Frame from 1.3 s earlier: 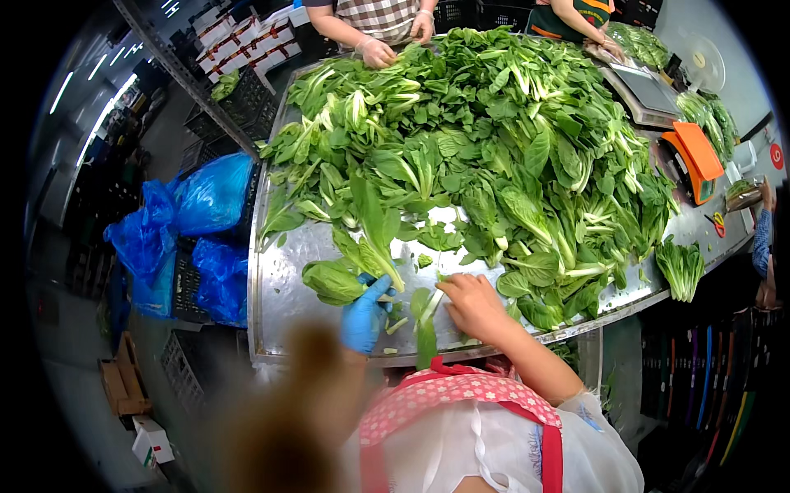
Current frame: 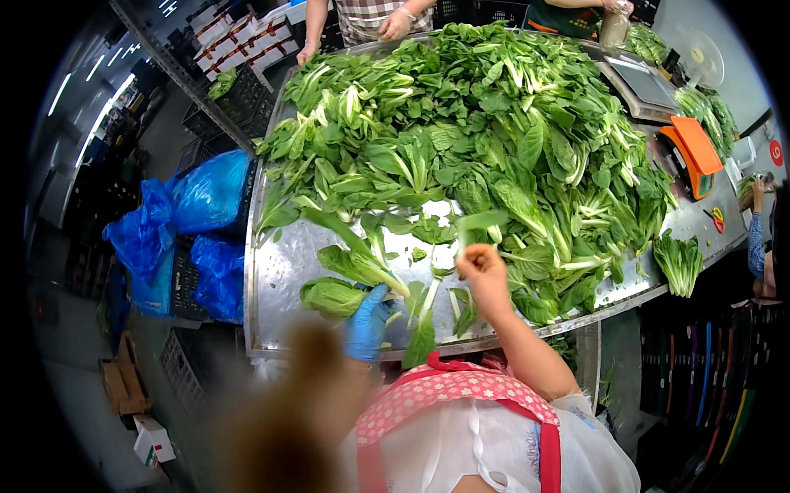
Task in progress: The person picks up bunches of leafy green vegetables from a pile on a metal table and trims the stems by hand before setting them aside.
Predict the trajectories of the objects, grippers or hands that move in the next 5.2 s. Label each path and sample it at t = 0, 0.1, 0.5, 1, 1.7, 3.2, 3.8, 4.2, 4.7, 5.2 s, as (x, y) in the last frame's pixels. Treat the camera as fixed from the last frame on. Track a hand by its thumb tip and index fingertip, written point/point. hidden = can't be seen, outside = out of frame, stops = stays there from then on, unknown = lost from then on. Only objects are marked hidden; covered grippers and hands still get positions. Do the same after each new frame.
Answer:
bunch of bok choy: (352, 281) (349, 281) (320, 281) (333, 280) (398, 266) (391, 268) (407, 279) (419, 265) (420, 262) (424, 258)
loose green leaf with stalk: (479, 226) (408, 265) (381, 278) hidden hidden hidden hidden hidden hidden hidden
clump of leaf scraps: (432, 230) (432, 230) (432, 230) (407, 267) (363, 255) stops
left hand: (381, 289)/(381, 276) (379, 288)/(379, 276) (348, 283)/(347, 267) (365, 290)/(354, 267) (424, 283)/(419, 269) (415, 288)/(406, 275) (424, 297)/(413, 278) (426, 296)/(420, 279) (419, 290)/(428, 282) (443, 297)/(437, 282)
right hand: (457, 267)/(461, 260) (444, 293)/(451, 276) (403, 288)/(410, 262) (423, 274)/(431, 247) (437, 288)/(432, 285) (449, 251)/(451, 241) (444, 252)/(432, 249) (428, 279)/(432, 252) (430, 277)/(434, 250) (439, 273)/(436, 259)

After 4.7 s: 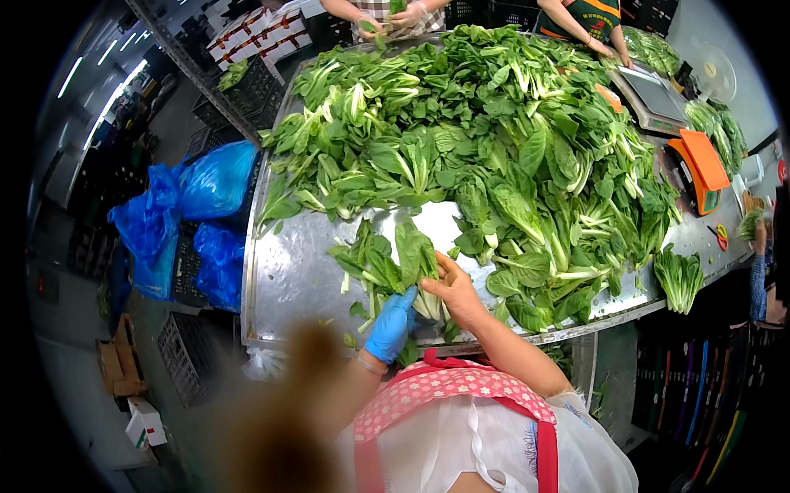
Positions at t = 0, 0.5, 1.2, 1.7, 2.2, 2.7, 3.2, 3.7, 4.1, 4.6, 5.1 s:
bunch of bok choy: (415, 263) (419, 258) (384, 289) (305, 280) (375, 264) (376, 261) (374, 260) (367, 268) (368, 275) (366, 264) (373, 256)
long pale green bok choy: (526, 216) (526, 216) (526, 216) (526, 216) (491, 210) (430, 232) (429, 238) (418, 245) (407, 245) (399, 246) (400, 239)
left hand: (412, 290)/(422, 282) (436, 298)/(431, 283) (397, 326)/(408, 320) (356, 297)/(355, 289) (421, 282)/(425, 277) (430, 271)/(428, 267) (425, 274)/(424, 270) (418, 284)/(416, 273) (422, 287)/(426, 275) (410, 277)/(411, 261) (412, 275)/(411, 258)
right hand: (424, 278)/(430, 251) (433, 274)/(431, 260) (462, 239)/(457, 241) (480, 234)/(486, 222) (503, 238)/(497, 236) (436, 281)/(442, 262) (438, 281)/(443, 269) (434, 295)/(434, 279) (427, 297)/(432, 284) (463, 254)/(471, 242) (484, 246)/(496, 241)

